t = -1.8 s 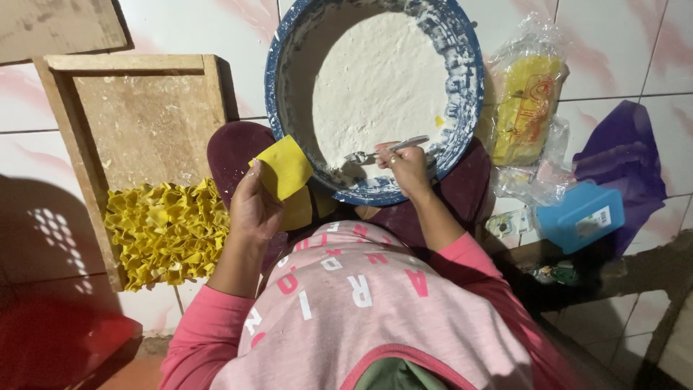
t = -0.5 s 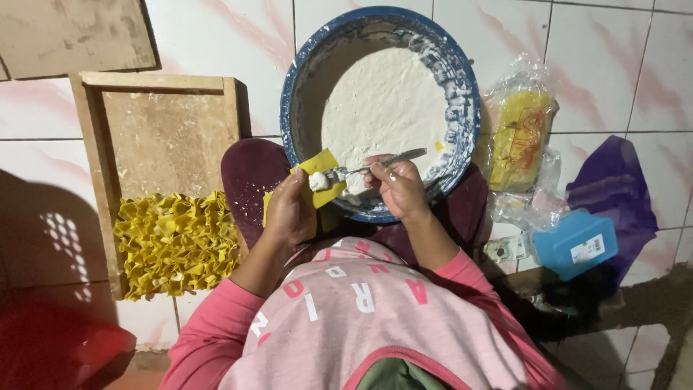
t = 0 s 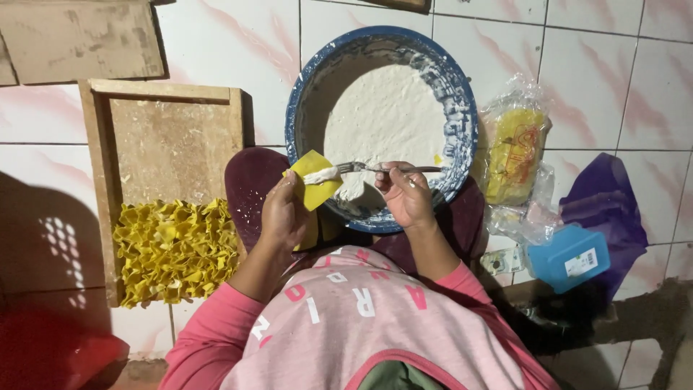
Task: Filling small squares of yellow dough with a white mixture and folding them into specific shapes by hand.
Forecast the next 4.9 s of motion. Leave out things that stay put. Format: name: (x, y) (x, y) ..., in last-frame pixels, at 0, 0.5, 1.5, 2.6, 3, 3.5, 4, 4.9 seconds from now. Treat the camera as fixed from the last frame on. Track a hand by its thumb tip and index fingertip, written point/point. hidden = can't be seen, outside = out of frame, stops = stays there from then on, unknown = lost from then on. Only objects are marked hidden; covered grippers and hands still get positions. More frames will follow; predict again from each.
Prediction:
metal fork: (384, 169) (369, 182) (390, 184) (385, 184) (372, 184) (384, 188) (371, 191) (363, 198)
yellow dough square: (315, 179) (324, 189) (284, 175) (331, 222) (335, 229) (324, 195) (335, 195) (330, 196)
left hand: (291, 169)/(306, 172) (301, 176)/(313, 172) (259, 167)/(269, 170) (315, 198)/(321, 218) (321, 203)/(329, 212) (304, 169)/(328, 175) (323, 170)/(341, 185) (323, 196)/(337, 180)
right hand: (392, 170)/(387, 165) (380, 183)/(376, 181) (383, 186)/(380, 184) (392, 176)/(387, 180) (380, 176)/(375, 178) (381, 181)/(371, 180) (345, 192)/(339, 193) (340, 191)/(341, 188)

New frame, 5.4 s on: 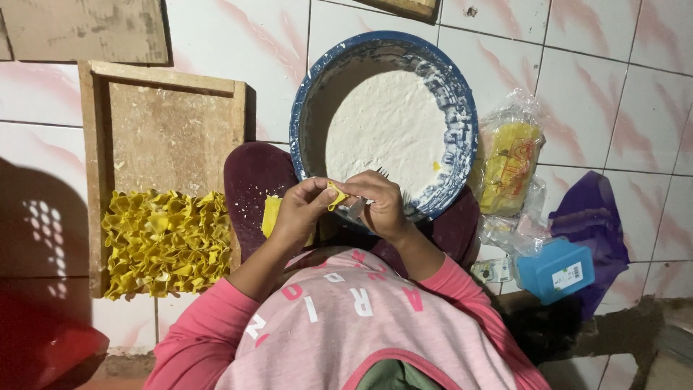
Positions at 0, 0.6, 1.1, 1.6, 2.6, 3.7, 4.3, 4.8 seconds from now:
metal fork: (364, 197) (362, 199) (373, 181) (362, 185) (355, 191) (366, 189) stops
yellow dough square: (336, 196) (333, 202) (339, 194) (342, 187) (343, 194) hidden (210, 179) hidden
left hand: (338, 190)/(339, 185) (338, 198)/(341, 188) (330, 192)/(335, 183) (334, 190)/(331, 178) (342, 202)/(345, 179) (168, 210)/(160, 213) (215, 184)/(208, 178) (224, 179)/(222, 178)
right hand: (335, 196)/(337, 187) (336, 194)/(335, 192) (356, 185)/(353, 185) (337, 199)/(345, 182) (350, 190)/(343, 187) (366, 174)/(357, 169) (362, 182)/(354, 179) (362, 189)/(357, 186)

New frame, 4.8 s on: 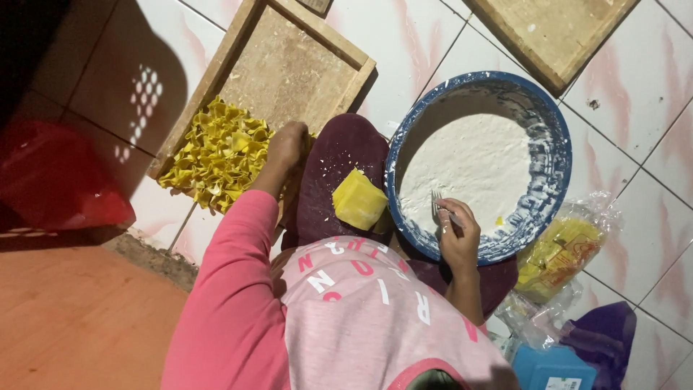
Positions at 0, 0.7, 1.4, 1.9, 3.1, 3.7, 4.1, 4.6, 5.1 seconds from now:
metal fork: (447, 213) (438, 218) (437, 212) (440, 217) (435, 220) (435, 218) (427, 225) (430, 231) (438, 220)
yellow dough square: hidden hidden hidden hidden (390, 187) (394, 190) (395, 189) (394, 188) (407, 179)
left hand: (310, 139)/(307, 138) (325, 152)/(329, 147) (378, 233)/(379, 228) (379, 248)/(372, 240) (381, 178)/(380, 175) (386, 180)/(395, 178) (388, 180)/(398, 178) (386, 177)/(395, 178) (398, 161)/(409, 175)
right hand: (442, 210)/(438, 205) (450, 215)/(435, 218) (437, 223)/(447, 209) (447, 226)/(443, 218) (438, 222)/(432, 219) (445, 229)/(437, 223) (436, 230)/(428, 226) (436, 235)/(430, 231) (439, 227)/(439, 217)

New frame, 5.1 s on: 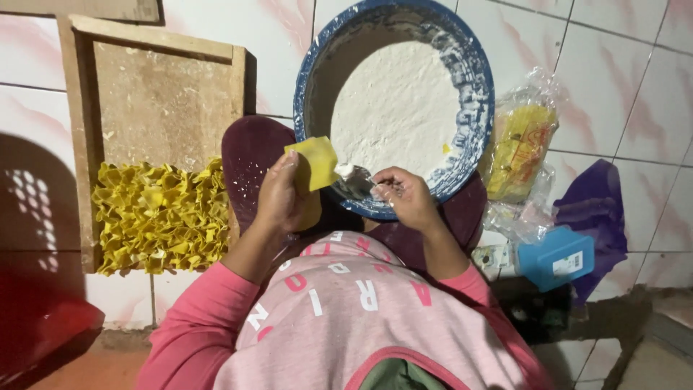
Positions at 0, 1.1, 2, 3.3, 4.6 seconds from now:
metal fork: (374, 181) (384, 175) (365, 180) (348, 189) (374, 166)
yellow dough square: (314, 163) (322, 154) (337, 177) (327, 177) (336, 180)
left hand: (296, 149)/(313, 158) (296, 139)/(310, 141) (330, 154)/(352, 162) (333, 178)/(333, 168) (328, 177)/(332, 168)
right hand: (377, 187)/(374, 178) (367, 179)/(374, 168) (345, 175)/(348, 165) (333, 185)/(331, 177) (355, 171)/(352, 170)

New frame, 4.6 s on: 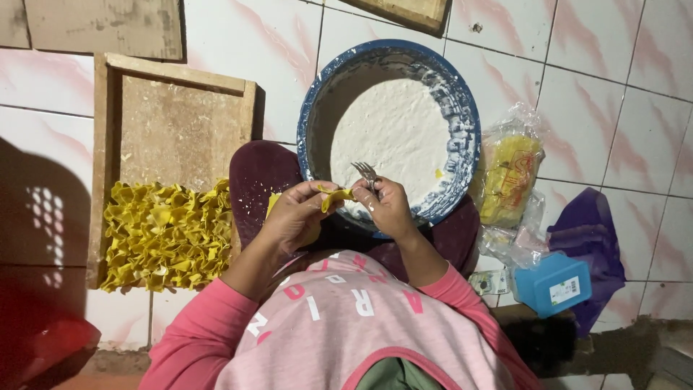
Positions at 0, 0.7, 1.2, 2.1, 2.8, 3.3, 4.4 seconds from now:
metal fork: (372, 184) (358, 178) (357, 180) (362, 188) (365, 190) (361, 190) (372, 191)
yellow dough square: (337, 197) (339, 188) (348, 189) (214, 175) (212, 183) hidden hidden
left hand: (330, 194)/(334, 186) (332, 192)/(335, 176) (340, 202)/(343, 176) (218, 174)/(209, 176) (208, 185)/(202, 188) (235, 174)/(232, 166) (356, 254)/(342, 241)
right hand: (354, 189)/(352, 188) (337, 196)/(344, 185) (351, 192)/(349, 185) (349, 196)/(348, 193) (351, 196)/(352, 194) (356, 198)/(356, 193) (372, 196)/(369, 190)

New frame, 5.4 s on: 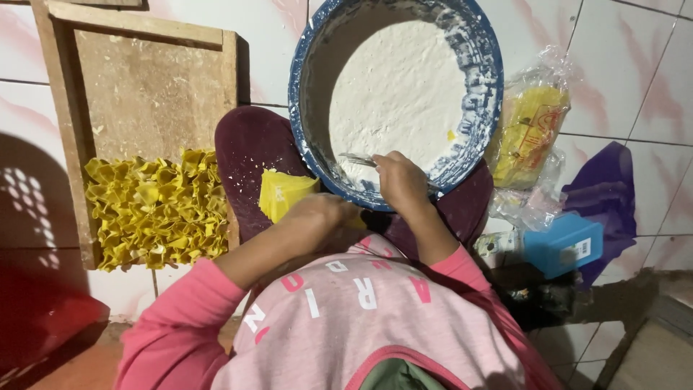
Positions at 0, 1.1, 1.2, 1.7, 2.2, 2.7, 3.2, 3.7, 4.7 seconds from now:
metal fork: (377, 165) (374, 169) (374, 170) (381, 172) (380, 180) (376, 176) (376, 184) (358, 167) (376, 173)
yellow dough square: (355, 221) (305, 161) (292, 159) (289, 171) (290, 164) (288, 166) (297, 162) (317, 158) (273, 140)
left hand: (349, 236)/(350, 219) (301, 177)/(295, 170) (295, 175)/(289, 169) (280, 168)/(277, 172) (248, 158)/(265, 152) (264, 164)/(281, 146) (283, 157)/(295, 145) (294, 145)/(310, 145) (243, 131)/(259, 130)
right hand: (379, 167)/(373, 159) (378, 174)/(373, 171) (380, 177)/(374, 174) (390, 182)/(385, 183) (389, 182)/(382, 185) (380, 183)/(377, 184) (381, 189)/(375, 186) (359, 172)/(354, 163) (382, 179)/(377, 174)

